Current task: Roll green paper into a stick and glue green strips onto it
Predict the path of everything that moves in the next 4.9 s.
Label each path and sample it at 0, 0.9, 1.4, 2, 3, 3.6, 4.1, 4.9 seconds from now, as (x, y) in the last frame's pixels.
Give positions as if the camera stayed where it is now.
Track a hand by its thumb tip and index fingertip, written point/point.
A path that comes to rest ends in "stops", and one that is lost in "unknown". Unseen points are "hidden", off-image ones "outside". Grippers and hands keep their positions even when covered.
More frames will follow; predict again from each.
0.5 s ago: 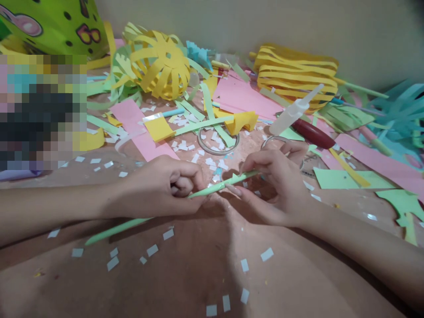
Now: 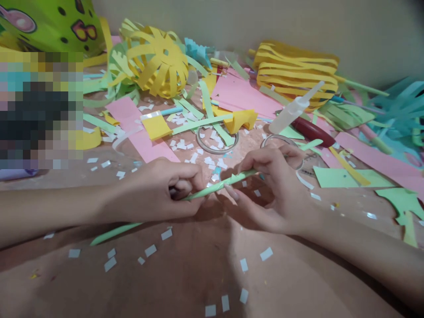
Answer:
rolled green paper stick: (207, 191) (205, 190) (204, 192) (203, 192) (195, 193) (195, 196) (200, 196) (203, 193)
right hand: (231, 189)/(243, 170) (231, 188)/(233, 169) (232, 186)/(238, 171) (233, 192)/(242, 172) (236, 190)/(242, 171) (237, 191)/(238, 175) (237, 189)/(244, 175) (235, 191)/(243, 174)

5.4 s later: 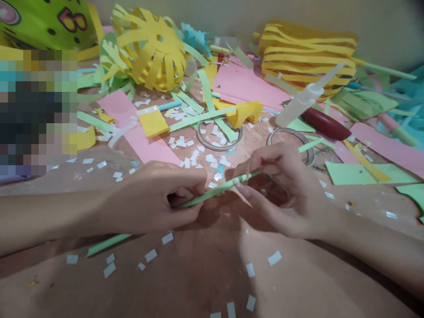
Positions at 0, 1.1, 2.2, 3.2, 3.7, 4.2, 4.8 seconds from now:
rolled green paper stick: (207, 195) (207, 196) (202, 197) (198, 195) (197, 195) (190, 194) (211, 195)
left hand: (193, 199)/(189, 209) (197, 195)/(186, 207) (206, 198)/(191, 204) (207, 198)/(194, 204) (208, 201)/(197, 205) (205, 165)/(207, 195) (212, 207)/(218, 197)
right hand: (243, 190)/(249, 173) (243, 193)/(250, 175) (238, 196)/(247, 173) (236, 193)/(247, 169) (223, 197)/(245, 168) (234, 184)/(251, 162) (240, 181)/(263, 162)

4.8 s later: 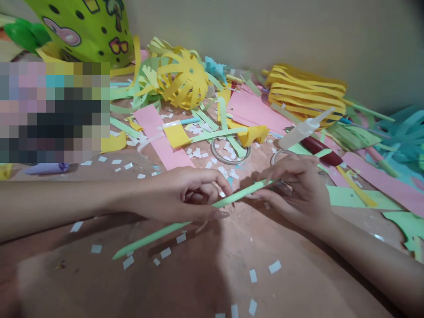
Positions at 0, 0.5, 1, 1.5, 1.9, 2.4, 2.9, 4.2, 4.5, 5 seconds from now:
rolled green paper stick: (224, 202) (222, 195) (221, 195) (220, 191) (222, 194) (220, 197) (220, 183) (198, 126) (191, 122) (192, 109)
left hand: (225, 213)/(230, 205) (215, 205)/(222, 201) (221, 203)/(217, 195) (222, 204)/(218, 190) (224, 209)/(220, 196) (227, 210)/(220, 198) (231, 191)/(220, 182) (209, 139)/(210, 150) (199, 122)/(208, 145) (197, 119)/(203, 144)
right hand: (249, 192)/(269, 178) (246, 190)/(265, 178) (252, 198)/(266, 165) (207, 276)/(203, 270) (193, 266)/(187, 257) (193, 289)/(223, 263) (201, 256)/(217, 250) (212, 219)/(213, 203) (288, 174)/(282, 168) (288, 160)/(274, 151)

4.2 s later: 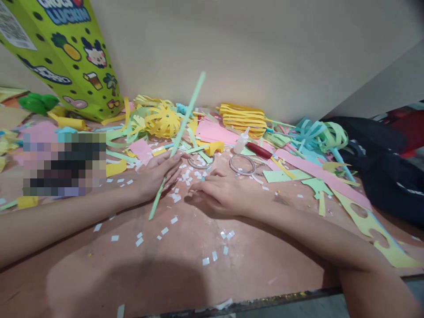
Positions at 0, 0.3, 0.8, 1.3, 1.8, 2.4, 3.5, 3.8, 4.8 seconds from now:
rolled green paper stick: (176, 148) (171, 146) (171, 140) (171, 140) (180, 155) (186, 166) (187, 169) (185, 167) (190, 171)
green paper strip: (193, 140) (193, 140) (193, 140) (194, 136) (217, 105) (208, 141) (207, 146) (215, 156) (205, 152)
left hand: (183, 153)/(185, 160) (176, 145)/(183, 157) (174, 144)/(180, 157) (175, 144)/(179, 158) (185, 155)/(187, 165) (193, 167)/(194, 172) (197, 170)/(197, 172) (192, 166)/(191, 173) (198, 174)/(197, 177)
right hand: (191, 198)/(193, 193) (235, 167)/(233, 165) (234, 159)/(228, 156) (186, 123)/(191, 126) (215, 108)/(211, 109) (211, 148)/(209, 133) (207, 146)/(211, 156) (207, 142)/(211, 151) (206, 151)/(211, 160)

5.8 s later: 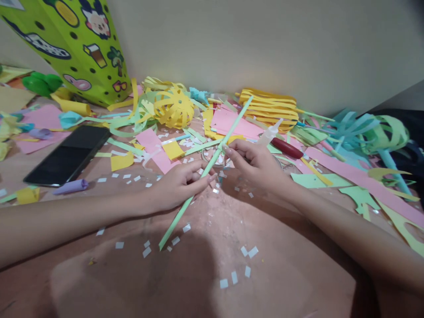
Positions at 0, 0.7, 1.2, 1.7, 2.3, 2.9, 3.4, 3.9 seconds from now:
rolled green paper stick: (206, 171) (205, 180) (206, 184) (207, 180) (205, 182) (205, 184) (204, 186) (203, 187)
green paper strip: (226, 150) (229, 155) (234, 161) (235, 155) (232, 164) (232, 174) stops
left hand: (217, 177)/(217, 179) (218, 183)/(210, 187) (220, 187)/(204, 199) (218, 182)/(209, 198) (219, 184)/(202, 199) (217, 186)/(197, 200) (216, 188)/(199, 201) (214, 190)/(194, 198)
right hand: (224, 149)/(231, 163) (226, 155)/(233, 166) (231, 161)/(245, 172) (229, 152)/(246, 168) (232, 169)/(246, 181) (228, 177)/(236, 190) (228, 176)/(237, 188) (229, 176)/(239, 188)

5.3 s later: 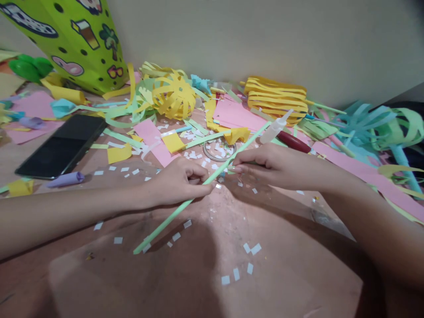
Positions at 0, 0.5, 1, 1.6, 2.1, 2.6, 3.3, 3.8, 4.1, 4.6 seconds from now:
rolled green paper stick: (205, 183) (204, 184) (204, 176) (201, 166) (202, 164) (204, 162) (206, 159) stops
green paper strip: (235, 168) (242, 156) (239, 138) (247, 163) (246, 172) (232, 173) (225, 167) (229, 162) (235, 160) (231, 139)
left hand: (213, 185)/(191, 190) (215, 185)/(192, 192) (219, 176)/(199, 194) (214, 162)/(207, 185) (212, 160)/(207, 182) (215, 159)/(206, 183) (215, 161)/(207, 183) (214, 159)/(211, 180) (215, 159)/(210, 181) (213, 158)/(215, 177)
right hand: (234, 169)/(242, 181) (243, 156)/(253, 167) (242, 141)/(244, 152) (231, 148)/(216, 146) (232, 147)/(216, 147) (228, 151)/(211, 152) (229, 150)/(215, 129) (234, 147)/(216, 147) (235, 148)/(220, 148) (237, 140)/(232, 122)

